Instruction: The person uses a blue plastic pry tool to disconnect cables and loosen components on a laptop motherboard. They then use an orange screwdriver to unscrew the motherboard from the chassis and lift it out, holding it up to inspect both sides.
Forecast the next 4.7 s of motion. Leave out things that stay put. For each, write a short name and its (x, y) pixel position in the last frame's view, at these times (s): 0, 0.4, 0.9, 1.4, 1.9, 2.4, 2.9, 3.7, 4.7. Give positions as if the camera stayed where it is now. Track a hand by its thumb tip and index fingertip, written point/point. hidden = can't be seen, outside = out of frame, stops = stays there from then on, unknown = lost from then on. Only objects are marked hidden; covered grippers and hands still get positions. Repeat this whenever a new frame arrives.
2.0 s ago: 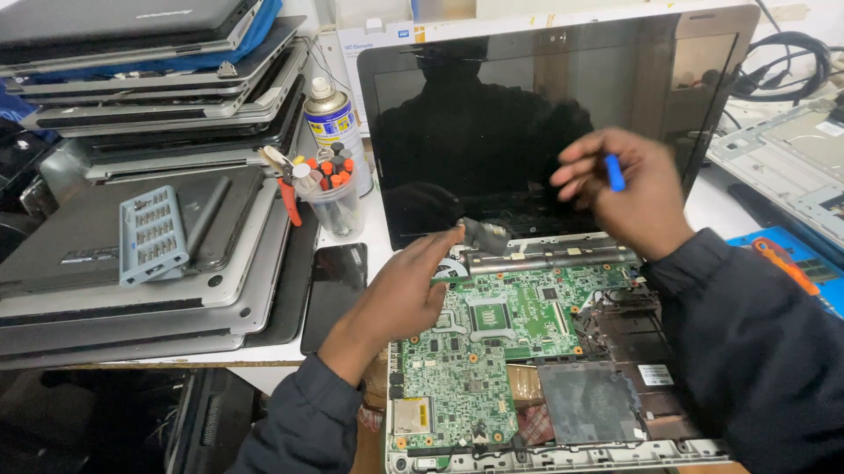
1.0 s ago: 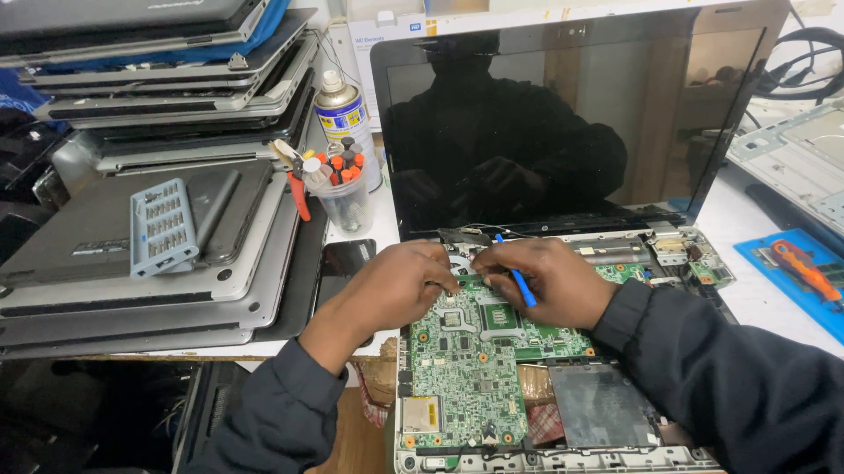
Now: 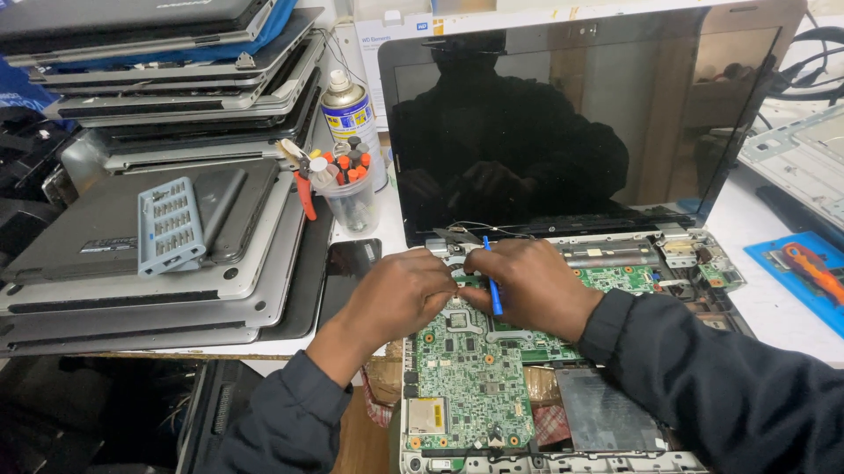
blue plastic pry tool: (493, 283) (493, 282) (525, 260) (541, 264) (734, 375) (840, 473) outside outside outside
open laptop with exposed motherboard: (563, 254) (563, 254) (563, 254) (563, 254) (563, 254) (566, 266) (567, 266) (556, 275) (564, 268)
black display ribbon cable: (456, 237) (456, 237) (474, 238) (469, 251) (456, 264) (445, 276) (435, 286) stops
left hand: (451, 290)/(452, 295) (450, 284)/(448, 295) (445, 289)/(455, 285) (446, 280)/(458, 270) (449, 284)/(459, 271) (441, 287)/(451, 275) (460, 438)/(457, 411) (395, 465)/(383, 417) (471, 443)/(468, 459)
right hand: (464, 290)/(471, 272) (463, 291)/(470, 274) (493, 259)/(488, 258) (508, 275)/(496, 269) (673, 375)/(654, 354) (760, 473)/(732, 417) (748, 448)/(709, 415) outside outside

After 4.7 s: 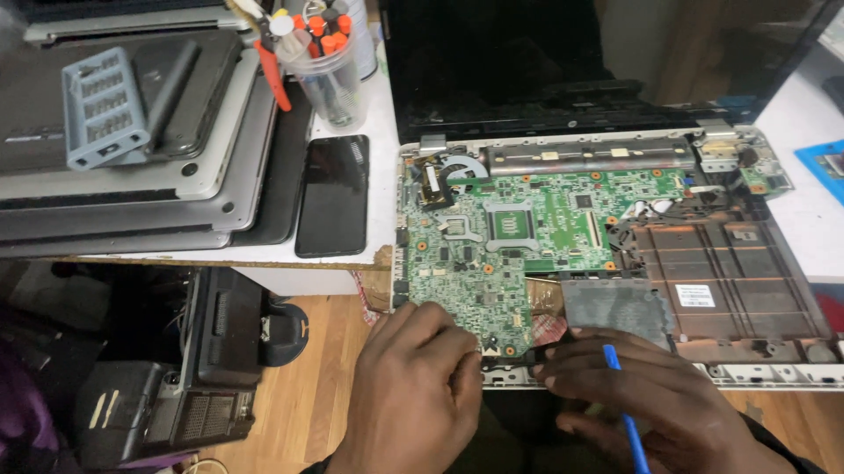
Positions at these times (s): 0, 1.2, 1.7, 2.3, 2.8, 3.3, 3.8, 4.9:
blue plastic pry tool: (625, 411) (640, 421) (640, 421) (741, 393) (733, 384) (724, 382) (696, 372) (596, 392)
left hand: (467, 347)/(463, 363) (478, 379)/(483, 366) (480, 385)/(484, 348) (477, 353)/(490, 356) (495, 369)/(503, 322) (480, 342)/(489, 353) (482, 341)/(491, 353) (496, 350)/(500, 345)
right hand: (554, 425)/(547, 391) (570, 428)/(557, 388) (573, 431)/(555, 384) (647, 385)/(642, 356) (646, 372)/(637, 347) (643, 373)/(633, 347) (621, 369)/(613, 332) (570, 391)/(535, 368)

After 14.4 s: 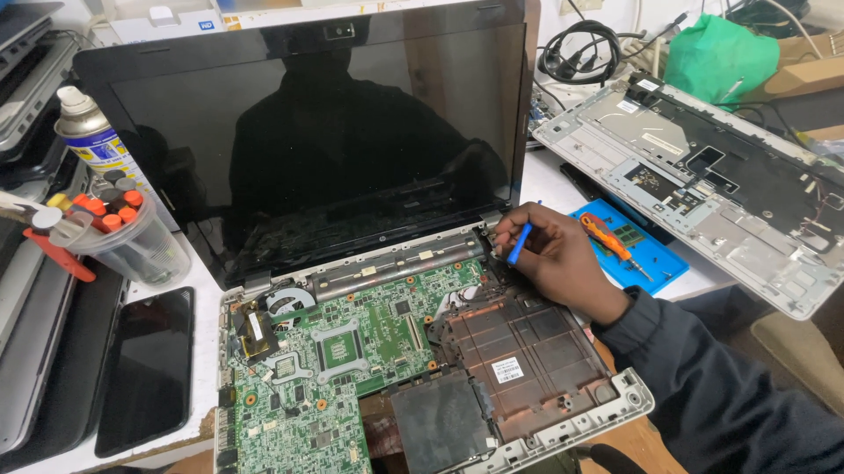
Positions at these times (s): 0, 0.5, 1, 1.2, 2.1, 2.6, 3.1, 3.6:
blue plastic pry tool: (522, 238) (510, 252) (519, 253) (523, 254) (571, 272) (595, 284) stops
black display ribbon cable: (255, 332) (255, 332) (255, 332) (255, 332) (257, 339) (202, 288) (192, 301) (222, 314)
right hand: (495, 250)/(498, 231) (485, 261)/(486, 249) (504, 265)/(497, 253) (506, 264)/(509, 245) (541, 283)/(540, 260) (555, 287)/(552, 274) (561, 290)/(554, 277) (562, 289)/(556, 280)

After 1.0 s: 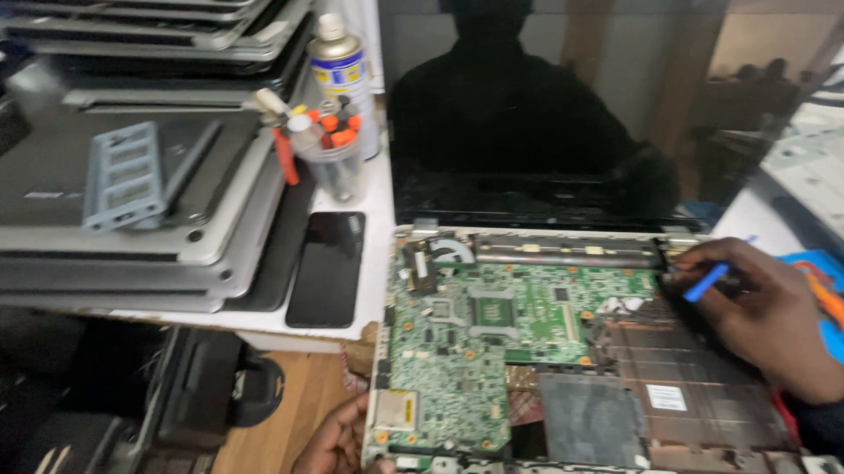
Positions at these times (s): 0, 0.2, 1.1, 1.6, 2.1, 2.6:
blue plastic pry tool: (712, 276) (713, 279) (772, 317) (800, 340) (793, 347) (783, 345)
black display ribbon cable: (421, 269) (421, 269) (419, 274) (390, 215) (376, 224) (394, 243)
left hand: (389, 464)/(373, 396) (364, 426)/(325, 359) (409, 285)/(425, 265) (387, 211)/(396, 215) (383, 222)/(374, 223) (338, 270)/(378, 249)
right hand: (686, 284)/(683, 269) (685, 284)/(698, 265) (723, 316)/(733, 291) (740, 326)/(739, 311) (739, 333)/(733, 315) (731, 332)/(725, 320)

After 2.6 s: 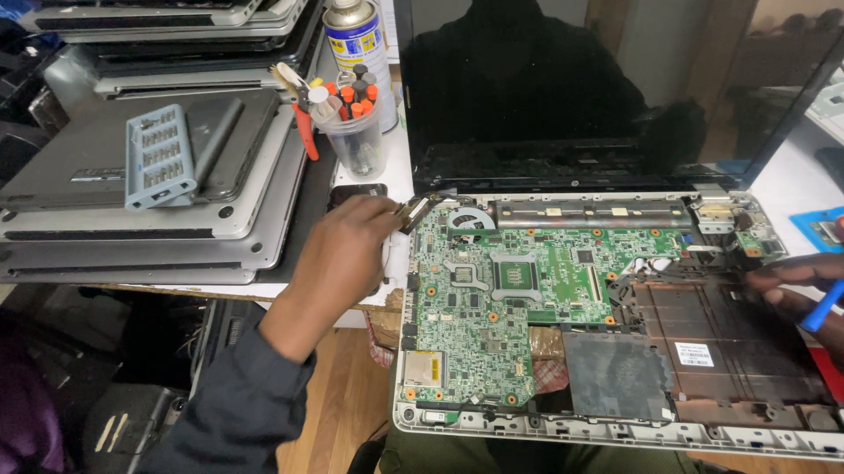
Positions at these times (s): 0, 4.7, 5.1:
blue plastic pry tool: (824, 304) hidden (790, 284)
orange screwdriver: hidden (777, 186) (745, 214)
open laptop with exposed motherboard: (576, 219) (524, 217) (573, 219)
left hand: (362, 240)/(401, 219) (372, 368)/(376, 330) (398, 352)/(391, 318)
right hand: (767, 292)/(762, 280) (745, 215)/(753, 163) (756, 216)/(721, 223)

